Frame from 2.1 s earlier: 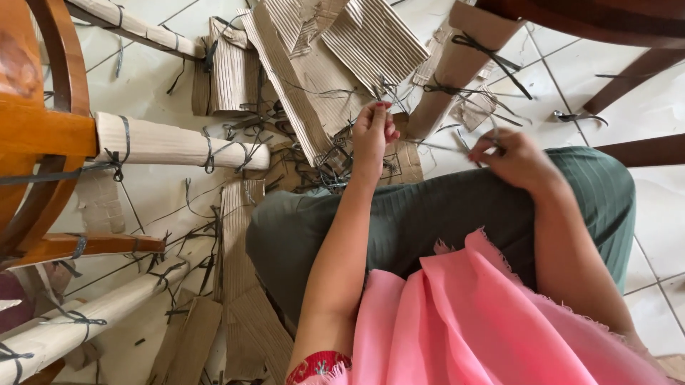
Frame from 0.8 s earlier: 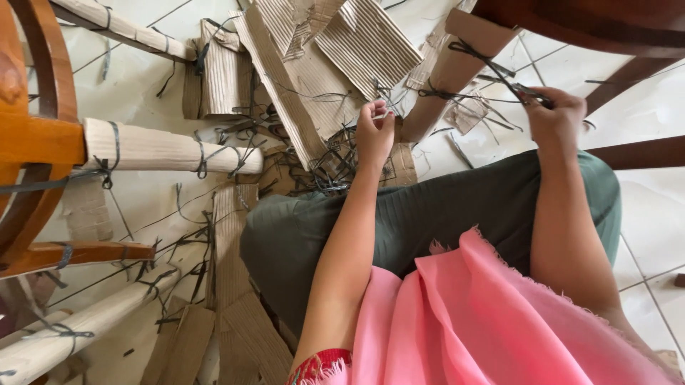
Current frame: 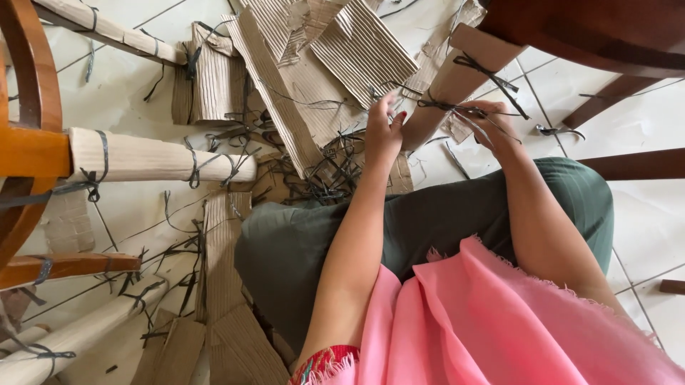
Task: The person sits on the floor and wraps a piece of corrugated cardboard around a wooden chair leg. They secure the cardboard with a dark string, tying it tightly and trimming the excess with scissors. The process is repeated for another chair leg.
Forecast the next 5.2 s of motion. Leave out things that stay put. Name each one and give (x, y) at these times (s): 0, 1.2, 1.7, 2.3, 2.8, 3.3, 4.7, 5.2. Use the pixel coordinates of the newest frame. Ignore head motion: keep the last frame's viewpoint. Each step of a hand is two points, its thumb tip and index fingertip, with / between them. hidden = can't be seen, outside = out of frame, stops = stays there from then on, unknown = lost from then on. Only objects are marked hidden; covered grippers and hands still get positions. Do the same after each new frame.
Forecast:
dark string: (420, 102) (412, 132) (413, 148) (428, 146) (430, 139) (426, 139) (418, 137) (404, 136)
left hand: (405, 112)/(396, 91) (395, 131)/(399, 134) (412, 169)/(415, 175) (431, 154)/(426, 154) (423, 141)/(438, 142) (439, 138)/(447, 139) (424, 138)/(417, 138) (388, 117)/(389, 122)
right hand: (449, 114)/(451, 107) (453, 130)/(454, 127) (440, 145)/(439, 141) (425, 166)/(431, 170) (426, 160)/(428, 161) (441, 134)/(436, 134) (423, 145)/(420, 139) (417, 148)/(419, 148)

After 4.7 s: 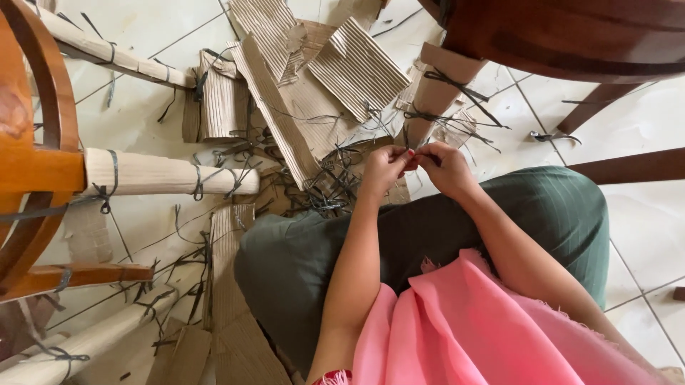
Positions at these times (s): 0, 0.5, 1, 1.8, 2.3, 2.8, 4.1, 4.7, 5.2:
dark string: (412, 150) (399, 150) (406, 136) (412, 136) (418, 140) stops
left hand: (417, 151)/(411, 150) (383, 132)/(385, 136) (383, 117)/(386, 121) (389, 122)/(398, 132) (417, 138)/(409, 136) (415, 142)/(410, 139) (419, 141)/(413, 136) stops
right hand: (417, 157)/(415, 152) (411, 160)/(413, 160) (419, 164)/(417, 165) (428, 153)/(432, 153) (430, 151)/(430, 152) (430, 152)/(433, 153) (425, 156)/(425, 153) (419, 155)/(423, 154) (419, 146)/(423, 144)

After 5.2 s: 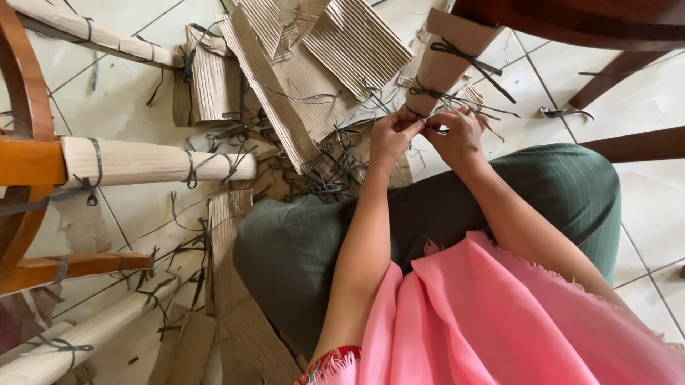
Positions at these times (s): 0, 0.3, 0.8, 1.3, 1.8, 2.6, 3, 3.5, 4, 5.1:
right hand: (422, 128)/(426, 126) (425, 127)/(428, 125) (420, 135)/(419, 127) (434, 152)/(436, 137) (418, 134)/(421, 127) (417, 133)/(418, 126) (422, 135)/(418, 127) (421, 134)/(420, 128) (425, 131)/(426, 126) (420, 130)/(421, 125)

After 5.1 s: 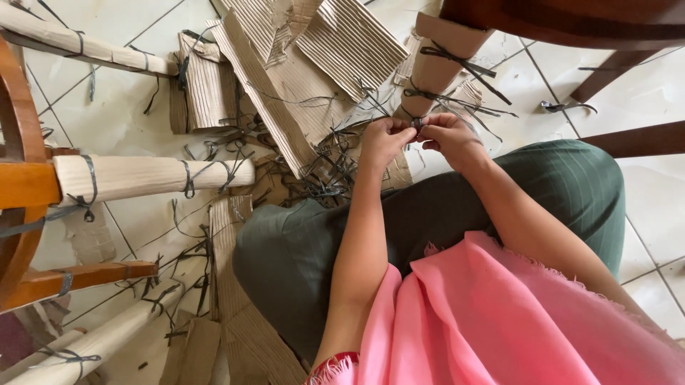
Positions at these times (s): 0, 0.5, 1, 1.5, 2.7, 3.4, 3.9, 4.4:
left hand: (417, 132)/(411, 128) (415, 135)/(411, 125) (417, 134)/(420, 123) (408, 124)/(406, 123) (349, 178)/(338, 164) (322, 147)/(312, 139) (309, 143)/(306, 134) (314, 143)/(317, 133)
right hand: (417, 130)/(419, 124) (420, 124)/(429, 118) (419, 124)/(429, 121) (438, 110)/(444, 116) (414, 154)/(419, 160) (380, 167)/(381, 168) (325, 155)/(332, 151) (325, 154)/(329, 138)

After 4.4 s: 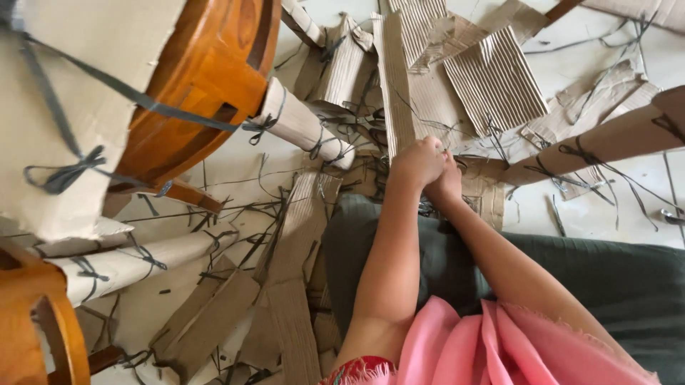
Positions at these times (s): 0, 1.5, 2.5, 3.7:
long corrugated cardboard strip: (396, 91) (531, 202) (564, 196) (562, 173)
left hand: (441, 156)/(440, 148) (557, 206)/(531, 188) (538, 201)/(588, 193) (547, 182)/(550, 160)
right hand: (426, 169)/(434, 157) (593, 228)/(618, 204) (620, 216)/(622, 199) (612, 184)/(654, 206)

